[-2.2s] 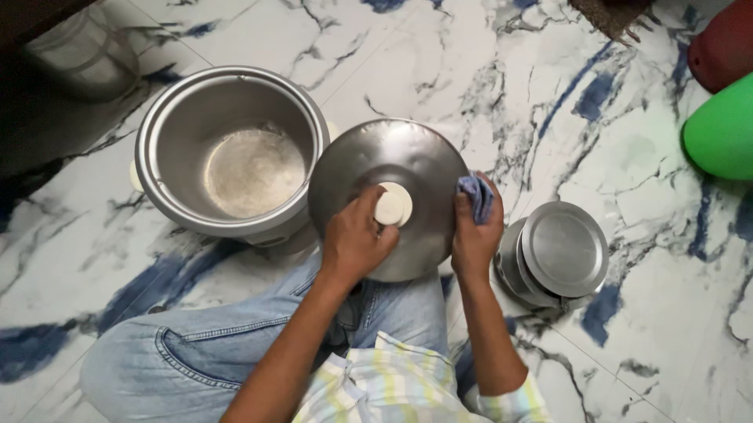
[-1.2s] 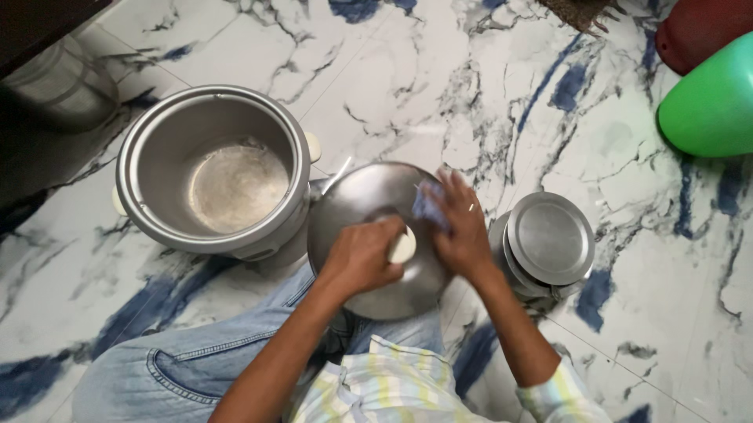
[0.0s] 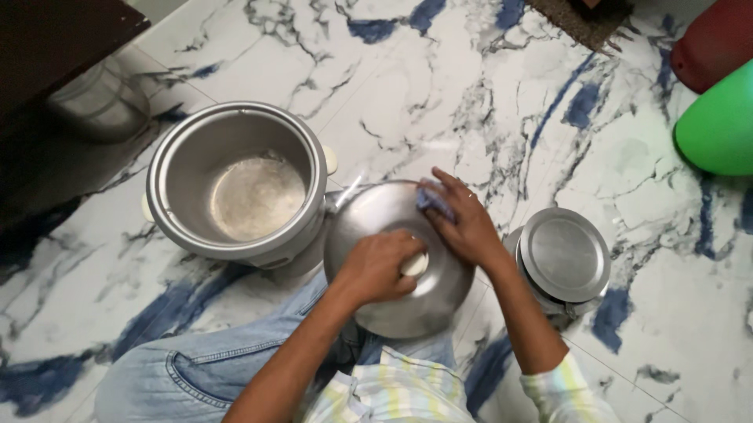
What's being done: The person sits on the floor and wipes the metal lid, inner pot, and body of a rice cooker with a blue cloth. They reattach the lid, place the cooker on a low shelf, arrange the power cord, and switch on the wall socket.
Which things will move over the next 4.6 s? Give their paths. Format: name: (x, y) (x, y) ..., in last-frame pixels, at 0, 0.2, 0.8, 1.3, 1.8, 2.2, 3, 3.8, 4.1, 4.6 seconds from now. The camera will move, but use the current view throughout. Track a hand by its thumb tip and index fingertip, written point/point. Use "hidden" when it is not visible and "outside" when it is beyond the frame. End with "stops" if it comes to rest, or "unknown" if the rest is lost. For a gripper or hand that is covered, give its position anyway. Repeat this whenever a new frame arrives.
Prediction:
metal lid with cream knob: (399, 258) (402, 250) (397, 230) (398, 240) (407, 223) (400, 232) stops
blue checked cloth: (434, 202) (459, 195) (450, 222) (418, 208) (492, 213) (462, 199) (478, 208) (457, 183) (428, 201) (472, 224)
left hand: (412, 278)/(422, 252) (404, 276)/(420, 247) (412, 244)/(397, 219) (415, 261)/(414, 234) (421, 244)/(406, 217) (418, 254)/(411, 229) (400, 258)/(419, 238) (413, 259)/(417, 232) (405, 268)/(413, 241) (415, 252)/(394, 224)
right hand: (428, 215)/(423, 185) (443, 204)/(449, 178) (443, 243)/(449, 212) (422, 231)/(405, 204) (475, 208)/(487, 194) (447, 223)/(447, 197) (459, 206)/(468, 189) (455, 204)/(453, 178) (436, 225)/(421, 198) (465, 222)/(471, 205)

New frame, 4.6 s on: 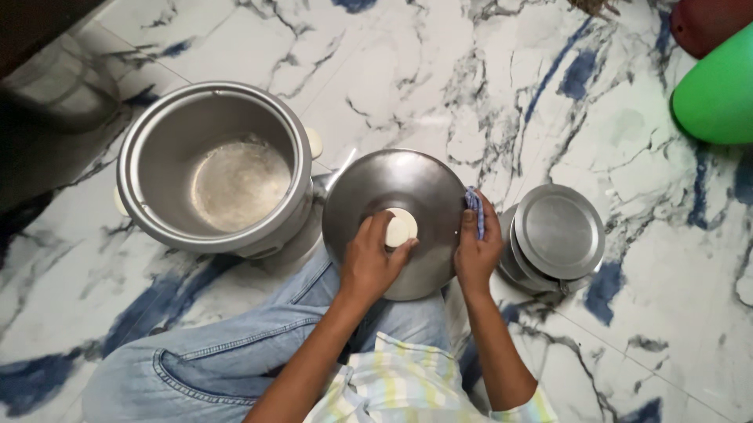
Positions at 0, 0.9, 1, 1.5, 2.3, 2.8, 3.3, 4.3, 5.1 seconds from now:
metal lid with cream knob: (397, 224) (412, 245) (405, 236) (396, 156) (380, 213) (413, 246) (386, 220) (385, 229) (388, 235)
blue checked cloth: (474, 211) (404, 170) (426, 160) (466, 205) (417, 236) (371, 236) (411, 191) (400, 257) (386, 278)
left hand: (415, 240)/(394, 212) (414, 276)/(421, 244) (406, 265)/(410, 231) (377, 180)/(362, 166) (361, 222)/(373, 212) (388, 260)/(398, 243) (370, 231)/(381, 216) (322, 232)/(320, 204) (318, 231)/(319, 205)
right hand: (467, 210)/(474, 192) (411, 176)/(396, 163) (429, 165)/(413, 152) (449, 228)/(474, 203) (440, 257)/(426, 229) (370, 267)/(346, 259) (423, 210)/(412, 199) (409, 278)/(395, 259) (394, 294)/(378, 281)

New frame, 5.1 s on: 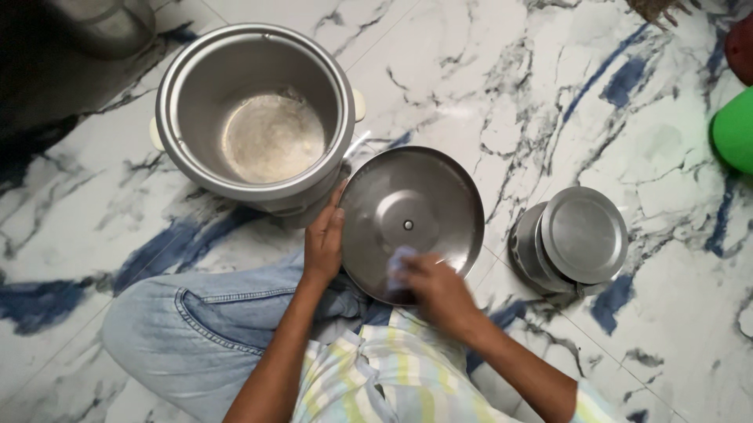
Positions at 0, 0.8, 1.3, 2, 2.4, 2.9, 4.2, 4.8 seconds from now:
metal lid with cream knob: (411, 226) (400, 209) (392, 216) (383, 231) (330, 169) (314, 184) (298, 153) (298, 198)
blue checked cloth: (401, 269) (429, 256) (451, 284) (504, 247) (399, 260) (414, 231) (371, 264) (309, 200)
left hand: (339, 212)/(343, 185) (333, 214)/(330, 177) (307, 208)/(308, 169) (290, 237)/(283, 212) (262, 228)/(263, 206) (221, 228)/(224, 209) (210, 201)/(231, 175) (241, 229)/(234, 202)
right hand: (408, 287)/(393, 272) (433, 276)/(427, 255) (450, 302)/(446, 286) (520, 218)/(494, 201) (430, 212)/(411, 183) (429, 172)/(408, 160) (353, 252)/(362, 215) (321, 218)/(295, 186)

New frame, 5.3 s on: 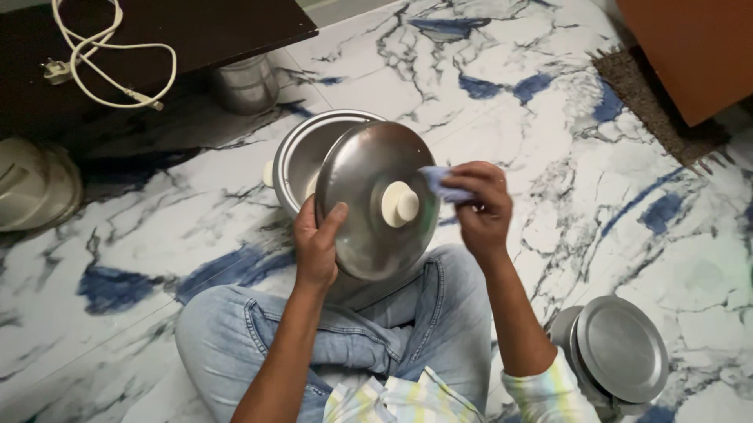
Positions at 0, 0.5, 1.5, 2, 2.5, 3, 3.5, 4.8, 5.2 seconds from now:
metal lid with cream knob: (378, 201) (385, 210) (398, 218) (386, 221) (346, 168) (360, 153) (363, 170) (356, 160) (362, 157)
blue checked cloth: (445, 183) (408, 194) (430, 151) (407, 145) (430, 197) (456, 165) (452, 178) (449, 185) (451, 193)
left hand: (342, 207)/(340, 190) (343, 211)/(346, 193) (367, 223)/(367, 209) (338, 226)/(334, 204) (294, 190)/(290, 178) (308, 155)/(303, 131) (317, 174)/(304, 157) (309, 166)/(290, 146) (327, 192)/(294, 148)
right hand: (461, 202)/(449, 185) (423, 199)/(408, 191) (438, 174)/(424, 136) (427, 161)/(412, 149) (418, 200)/(428, 189) (444, 156)/(441, 149) (441, 168)/(439, 169) (433, 177)/(437, 149) (428, 196)/(439, 155)

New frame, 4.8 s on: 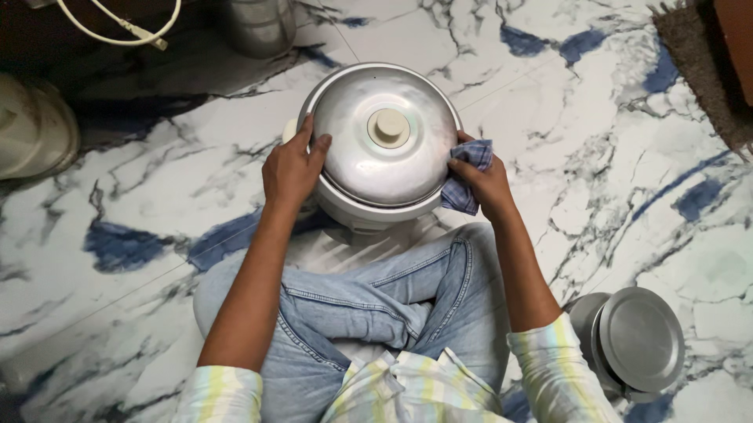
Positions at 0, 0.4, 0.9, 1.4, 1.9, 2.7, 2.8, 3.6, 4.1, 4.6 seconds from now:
metal lid with cream knob: (382, 135) (389, 133) (376, 144) (376, 144) (364, 159) (382, 105) (406, 94) (570, 176) (546, 190) (543, 181)
blue checked cloth: (467, 174) (469, 182) (502, 188) (468, 184) (465, 176) (497, 138) (526, 131) (627, 240) (594, 242) (625, 246)
metal inner pot: (380, 146) (380, 146) (380, 146) (380, 146) (347, 175) (371, 130) (399, 117) (566, 181) (538, 194) (534, 187)
left hand: (329, 138)/(310, 116) (344, 167)/(313, 119) (264, 124)/(276, 137) (287, 154)/(289, 150) (288, 168)/(290, 161) (286, 104)/(292, 94) (305, 88)/(315, 80) (497, 148)/(502, 140) (483, 165)/(488, 156) (507, 198)/(498, 172)
right hand: (453, 164)/(459, 135) (446, 182)/(461, 141) (506, 159)/(496, 163) (457, 162)/(451, 167) (449, 159)/(448, 162) (487, 114)/(482, 113) (516, 105)/(508, 104) (627, 221)/(623, 219) (592, 227)/(591, 226) (641, 233)/(637, 234)

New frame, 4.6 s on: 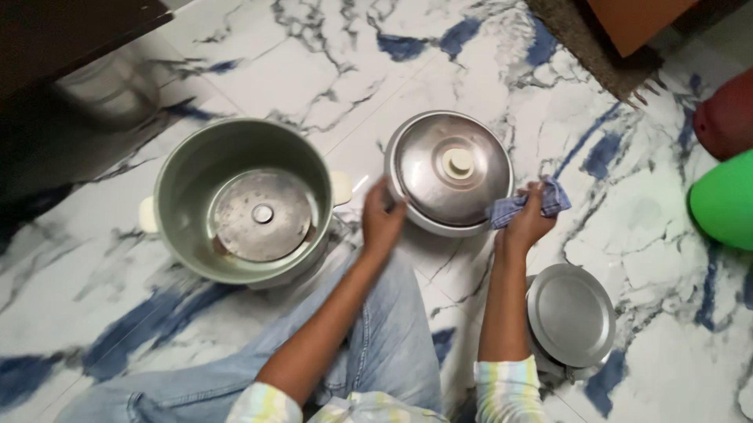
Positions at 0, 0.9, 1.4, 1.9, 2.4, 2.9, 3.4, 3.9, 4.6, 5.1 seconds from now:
blue checked cloth: (531, 204) (346, 225) (329, 226) (255, 241) (273, 218) (250, 237) (207, 232) (201, 232) (195, 235) (200, 231)
cream rice cooker body: (244, 203) (262, 216) (221, 234) (232, 249) (244, 235) (237, 252) (207, 254) (206, 252) (210, 255) (211, 248)
left hand: (405, 203)/(386, 180) (191, 229)/(157, 221) (149, 239)/(115, 229) (225, 233)/(200, 200) (25, 217)/(23, 214) (16, 224)/(27, 226) (56, 323)/(58, 311) (110, 327)/(109, 331) (120, 323)/(129, 340) (53, 348)/(56, 327)
right hand: (539, 186)/(536, 188) (322, 215)/(329, 189) (303, 218)/(316, 201) (229, 266)/(240, 255) (245, 239)/(252, 231) (223, 259)/(232, 249) (182, 256)/(188, 241) (181, 264)/(188, 248) (177, 269)/(184, 253) (183, 266)/(188, 250)

